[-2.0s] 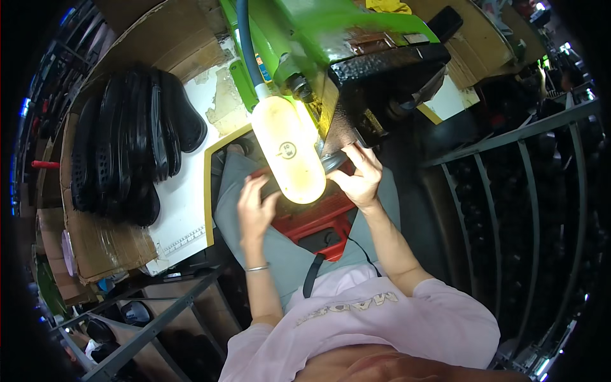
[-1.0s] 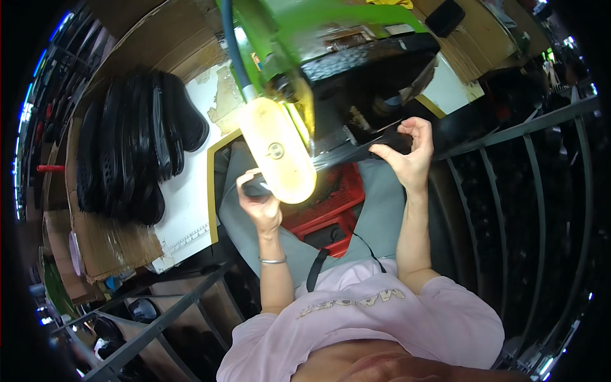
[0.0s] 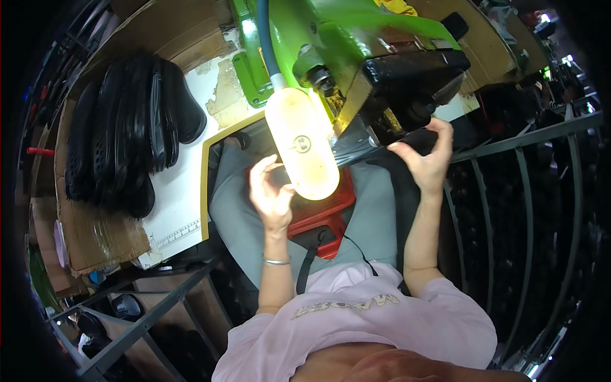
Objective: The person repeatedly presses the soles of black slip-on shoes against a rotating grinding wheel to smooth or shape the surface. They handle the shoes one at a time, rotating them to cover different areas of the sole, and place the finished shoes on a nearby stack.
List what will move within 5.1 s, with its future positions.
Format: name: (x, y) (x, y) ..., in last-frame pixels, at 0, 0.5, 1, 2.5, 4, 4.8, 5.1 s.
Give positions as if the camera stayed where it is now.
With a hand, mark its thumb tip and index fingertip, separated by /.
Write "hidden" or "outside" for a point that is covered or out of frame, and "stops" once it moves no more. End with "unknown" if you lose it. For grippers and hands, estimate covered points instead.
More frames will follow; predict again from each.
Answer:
black perforated shoe sole: (353, 153) (301, 200) (418, 77) hidden hidden hidden hidden
black perforated shoe sole: (159, 115) (159, 115) (152, 126) (281, 181) (371, 145) (272, 181) (325, 156)
left hand: (292, 181)/(272, 162) (299, 242)/(284, 232) (161, 167)/(147, 163) (243, 213)/(226, 200) (323, 164)/(304, 155) (238, 202)/(230, 201) (312, 167)/(291, 153)
right hand: (391, 144)/(424, 124) (335, 185)/(357, 154) (418, 96)/(431, 79) (345, 152)/(374, 119) (410, 140)/(432, 127) (326, 167)/(345, 139) (323, 162)/(337, 136)

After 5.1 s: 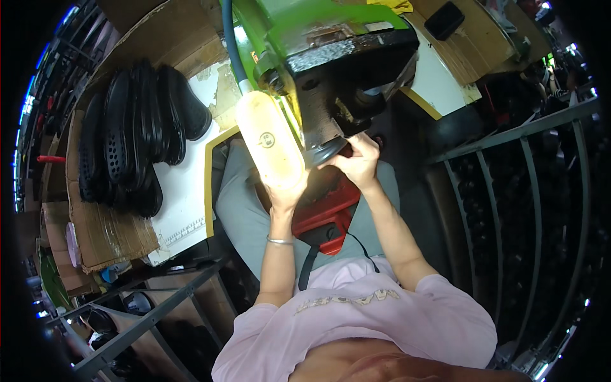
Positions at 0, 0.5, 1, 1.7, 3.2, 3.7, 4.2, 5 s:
black perforated shoe sole: (323, 153) (333, 157) (362, 141) (365, 176) hidden hidden hidden (423, 60)
black perforated shoe sole: (172, 115) (172, 115) (172, 115) hidden (346, 146) (299, 171) (324, 156) (357, 144)
left hand: (310, 164)/(289, 151) (330, 166)/(314, 158) (318, 166)/(295, 152) (275, 189)/(273, 174) (301, 179)/(285, 171) (267, 196)/(245, 192) (285, 184)/(270, 167) (326, 170)/(301, 155)
right hand: (320, 159)/(332, 132) (354, 157)/(351, 147) (409, 135)/(424, 133) (387, 182)/(387, 149) (390, 132)/(419, 101) (349, 151)/(385, 111) (319, 163)/(337, 135) (399, 134)/(414, 130)

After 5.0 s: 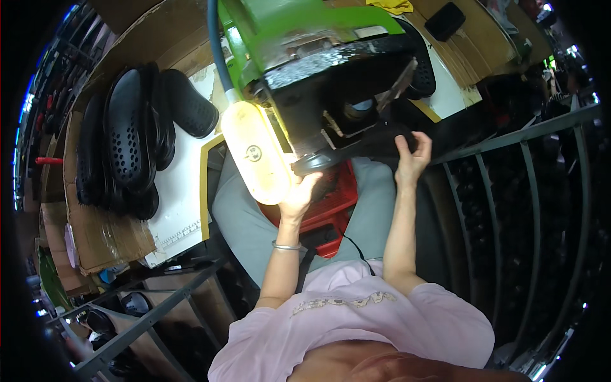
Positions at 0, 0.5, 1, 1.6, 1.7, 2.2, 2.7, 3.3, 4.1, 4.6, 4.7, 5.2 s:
black perforated shoe sole: (353, 148) (296, 168) (273, 173) (304, 161) (303, 161) (315, 156) (343, 156) (322, 157) (316, 159) (356, 174) (415, 155) (431, 50)
left hand: (322, 174)/(296, 159) (246, 208)/(233, 189) (249, 198)/(241, 188) (313, 166)/(299, 152) (310, 165)/(297, 154) (306, 163)/(296, 154) (307, 164)/(293, 156) (327, 156)/(288, 145) (272, 184)/(256, 178) (234, 199)/(221, 184) (225, 174)/(211, 159) (211, 152)/(197, 135)
right hand: (397, 137)/(412, 132) (355, 147)/(381, 129) (295, 167)/(322, 136) (325, 155)/(346, 120) (323, 155)/(341, 125) (314, 158)/(327, 130) (366, 155)/(375, 142) (300, 177)/(301, 161) (379, 143)/(405, 114) (387, 188)/(406, 162) (440, 182)/(467, 165) (422, 89)/(422, 77)

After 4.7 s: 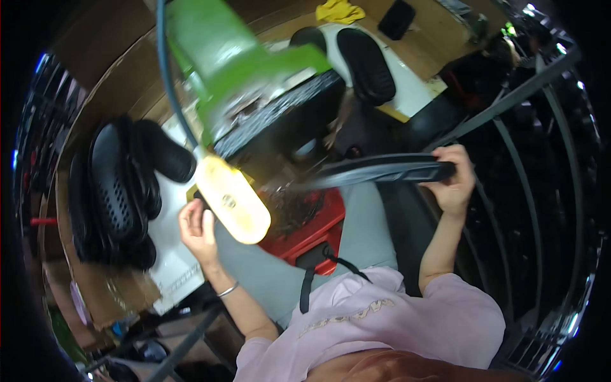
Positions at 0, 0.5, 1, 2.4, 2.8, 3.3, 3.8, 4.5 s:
black perforated shoe sole: (377, 170) (385, 56) (378, 71) stops
black perforated shoe sole: (167, 151) (165, 153) (291, 230) (284, 191) (291, 189) (318, 175) (309, 174) (305, 180)
left hand: (211, 214)/(196, 203) (195, 194)/(179, 180) (277, 273)/(253, 264) (279, 199)/(266, 190) (295, 190)/(281, 185) (303, 189)/(280, 185) (301, 186)/(277, 186) (270, 215)/(248, 211)
right hand: (417, 182)/(440, 160) (385, 94)/(382, 82) (338, 182)/(332, 148) (281, 196)/(297, 168) (311, 179)/(304, 169) (352, 160)/(356, 144) (336, 171)/(341, 156) (358, 151)/(375, 120)

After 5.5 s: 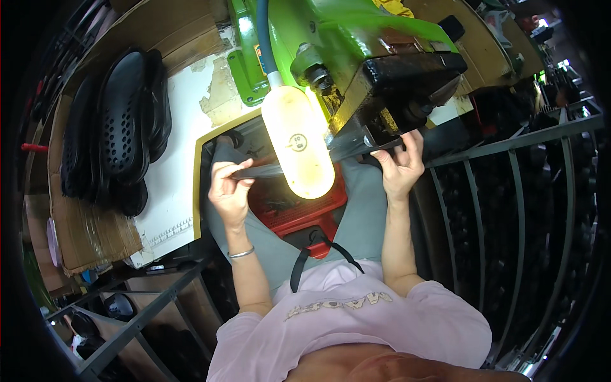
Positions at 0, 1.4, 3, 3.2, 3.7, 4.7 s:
black perforated shoe sole: (334, 156) (376, 147) (356, 39) hidden hidden hidden
black perforated shoe sole: (123, 115) (123, 115) (123, 115) (116, 120) (270, 223) (285, 171)
left hand: (252, 176)/(240, 168) (319, 173)/(295, 153) (154, 163)/(132, 135) (137, 178)/(125, 176) (232, 264)/(207, 260) (258, 196)/(234, 182)
right hand: (373, 150)/(398, 127) (399, 146)/(415, 143) (361, 55)/(364, 50) (377, 78)/(388, 66) (354, 176)/(338, 141) (347, 156)/(383, 116)

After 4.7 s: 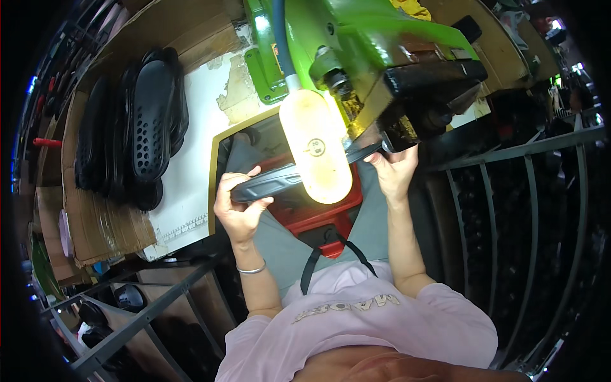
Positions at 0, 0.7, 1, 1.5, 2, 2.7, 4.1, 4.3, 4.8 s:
black perforated shoe sole: (301, 173) (351, 154) (342, 153) (365, 155) (354, 156) (340, 161) (313, 183) (321, 196) (408, 87)
left hand: (274, 196)/(250, 182) (330, 163)/(320, 152) (322, 162)/(312, 154) (322, 163)/(310, 156) (290, 173)/(274, 168) (282, 181)/(270, 167) (235, 208)/(221, 193) (271, 230)/(263, 221) (167, 177)/(146, 154)
right hand: (364, 158)/(400, 117) (338, 157)/(360, 137) (342, 157)/(349, 140) (394, 159)/(402, 148) (399, 151)/(424, 131) (332, 168)/(355, 139) (346, 167)/(373, 151) (337, 179)/(355, 152) (405, 120)/(417, 93)

